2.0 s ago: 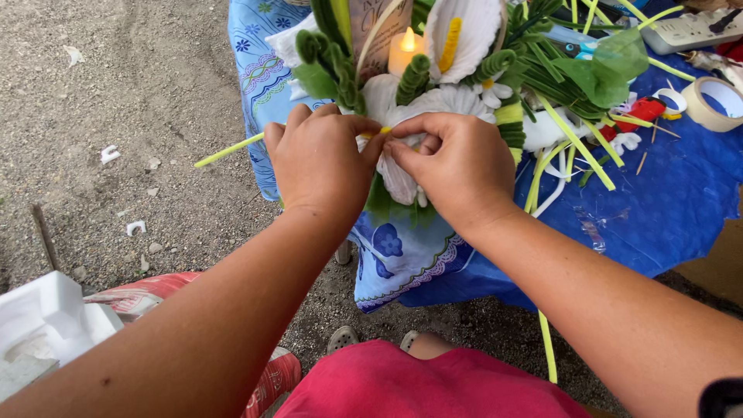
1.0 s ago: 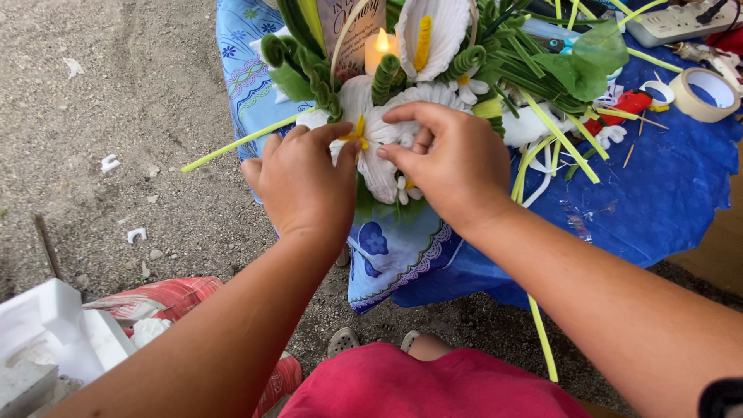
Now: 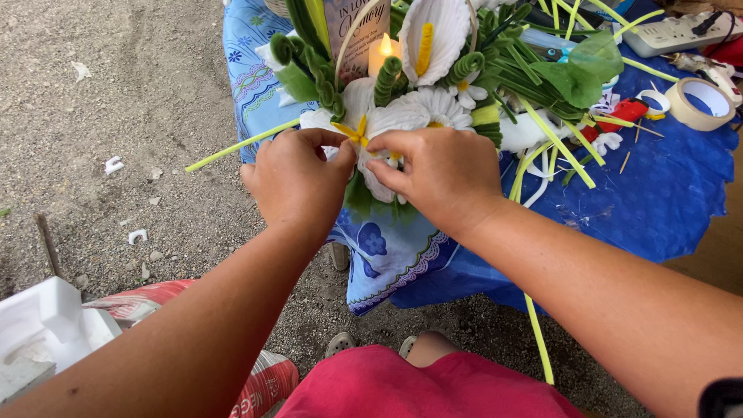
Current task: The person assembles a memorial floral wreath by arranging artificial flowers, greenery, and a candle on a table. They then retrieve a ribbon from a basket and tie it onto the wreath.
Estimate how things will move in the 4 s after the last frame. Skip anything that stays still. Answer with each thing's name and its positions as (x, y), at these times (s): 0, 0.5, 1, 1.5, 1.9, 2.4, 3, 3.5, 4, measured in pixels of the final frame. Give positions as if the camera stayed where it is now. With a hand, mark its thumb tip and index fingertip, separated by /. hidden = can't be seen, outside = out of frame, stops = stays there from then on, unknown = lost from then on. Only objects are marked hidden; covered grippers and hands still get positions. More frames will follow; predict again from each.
bent yellow-green pipe cleaner: (522, 168) (522, 168) (522, 168) (522, 168) (522, 168) (522, 168) (576, 192) (567, 191) (630, 202)
long yellow-green pipe cleaner: (531, 308) (531, 308) (531, 308) (531, 308) (531, 308) (531, 308) (531, 308) (531, 308) (671, 251)
left hand: (349, 150)/(340, 145) (337, 141)/(330, 145) (347, 129)/(336, 144) (341, 131)/(333, 145) (300, 141)/(313, 163) (386, 180)/(368, 188) (503, 250)/(475, 239) (492, 216)/(478, 199) (567, 224)/(546, 229)
right hand: (371, 167)/(374, 150) (376, 141)/(382, 137) (370, 147)/(363, 120) (414, 137)/(414, 121) (512, 92)/(507, 95) (539, 168)/(531, 159) (554, 230)/(543, 221) (534, 189)/(527, 178) (562, 203)/(548, 198)

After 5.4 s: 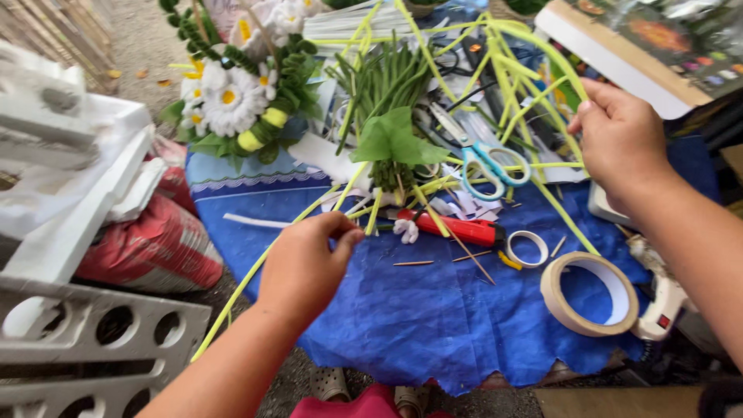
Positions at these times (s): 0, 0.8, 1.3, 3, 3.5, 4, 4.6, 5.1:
memorial flower basket with white flowers and card: (238, 81) (238, 81) (238, 81) (238, 81) (250, 64) (237, 71) (226, 63) (213, 63)
LED tea light candle: hidden hidden hidden hidden hidden (213, 40) (201, 34) (192, 37)
bent yellow-green pipe cleaner: (546, 49) hidden hidden (494, 21) stops
left hand: (352, 236)/(350, 234) outside outside (229, 90)/(236, 86) outside outside outside (132, 130)/(130, 115)
right hand: (579, 108)/(577, 84) outside outside unknown

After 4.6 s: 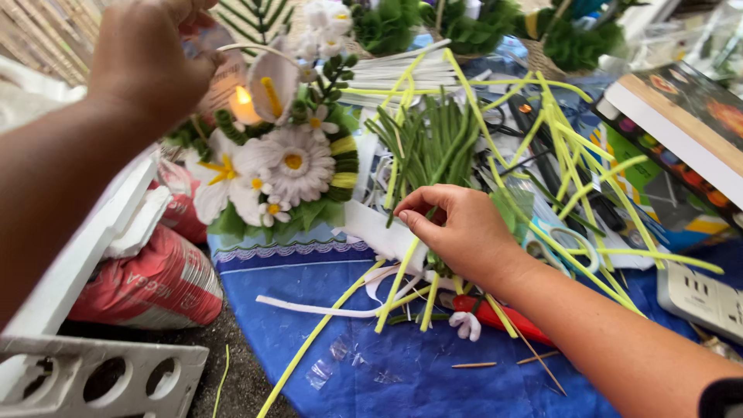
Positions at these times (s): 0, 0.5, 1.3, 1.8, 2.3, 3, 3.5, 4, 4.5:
LED tea light candle: (244, 106) (233, 109) (244, 108) (280, 114) (386, 167) (293, 295) (254, 166) (229, 91) (252, 103)
left hand: (214, 51)/(211, 16) (161, 235)/(159, 215) (166, 241)/(176, 229) (247, 164)/(251, 149) (363, 172)/(357, 160) (265, 323)/(263, 299) (201, 213)/(195, 200) (122, 186)/(153, 193) (146, 192)/(164, 190)
right hand: (401, 215)/(400, 212) (247, 103)/(247, 94) (237, 93)/(241, 87) (310, 115)/(305, 112) (414, 171)/(401, 164) (335, 283)/(320, 267) (281, 155)/(279, 148) (231, 80)/(231, 75) (258, 96)/(253, 86)

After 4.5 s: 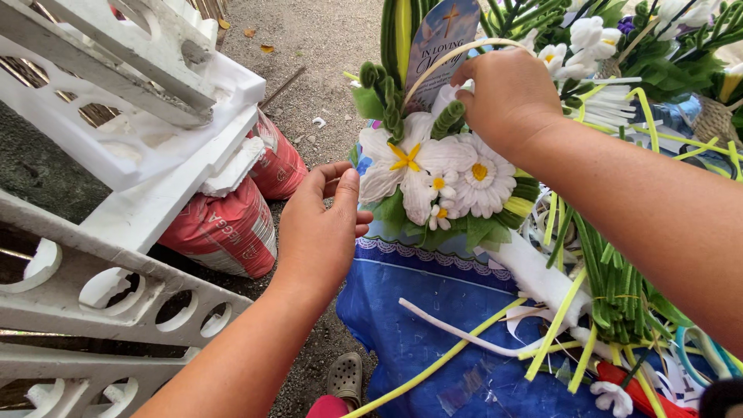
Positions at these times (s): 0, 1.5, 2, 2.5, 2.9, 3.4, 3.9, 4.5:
left hand: (352, 173)/(351, 170) (377, 82)/(358, 76) (369, 90)/(355, 69) (384, 98)/(359, 76) (387, 117)/(374, 109) (382, 123)/(358, 114) (382, 139)/(360, 109) (321, 60)/(334, 60)
right hand: (461, 96)/(457, 84) (418, 177)/(411, 165) (419, 181)/(413, 171) (424, 181)/(418, 171) (425, 192)/(417, 182) (432, 190)/(423, 180) (430, 195)/(422, 187) (452, 210)/(444, 201)

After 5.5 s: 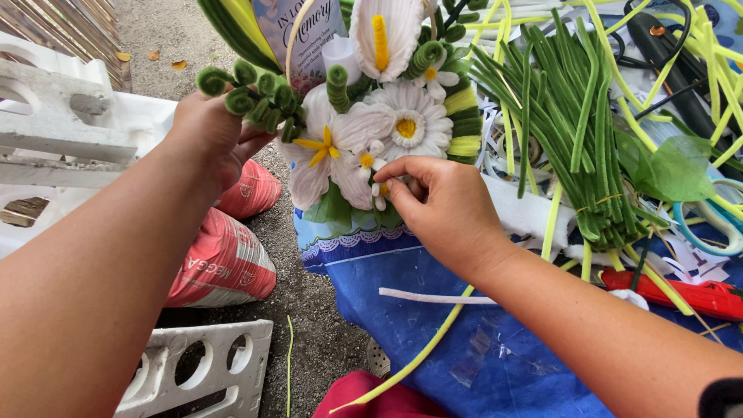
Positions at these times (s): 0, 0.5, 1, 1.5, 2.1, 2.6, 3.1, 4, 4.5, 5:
left hand: (256, 83)/(258, 80) (235, 100)/(234, 101) (478, 177)/(466, 181) outside outside outside outside outside outside outside
right hand: (392, 187)/(382, 181) (413, 193)/(402, 187) (650, 134)/(634, 124) outside outside outside unknown

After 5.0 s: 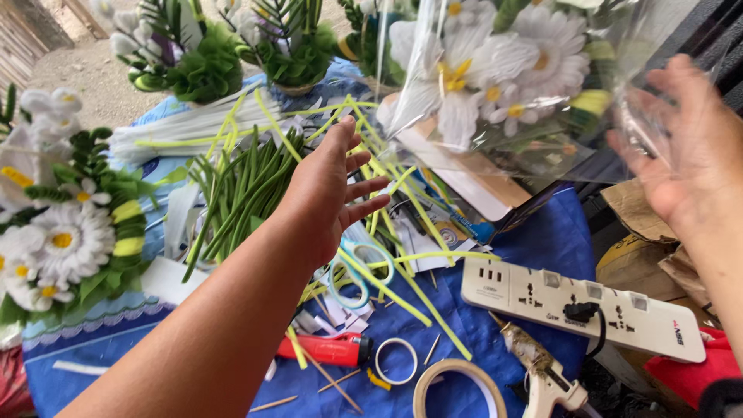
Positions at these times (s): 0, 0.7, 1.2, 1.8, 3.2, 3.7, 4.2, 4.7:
memorial flower basket with white flowers and card: (64, 215) (64, 215) (45, 212) (38, 239) outside hidden hidden hidden
left hand: (347, 125)/(354, 137) (13, 182)/(22, 164) outside outside (185, 361)/(198, 337) unknown
right hand: (681, 75)/(657, 85) (461, 210)/(454, 209) (189, 199)/(186, 198) (236, 223)/(229, 226) (320, 380)/(318, 366) unknown

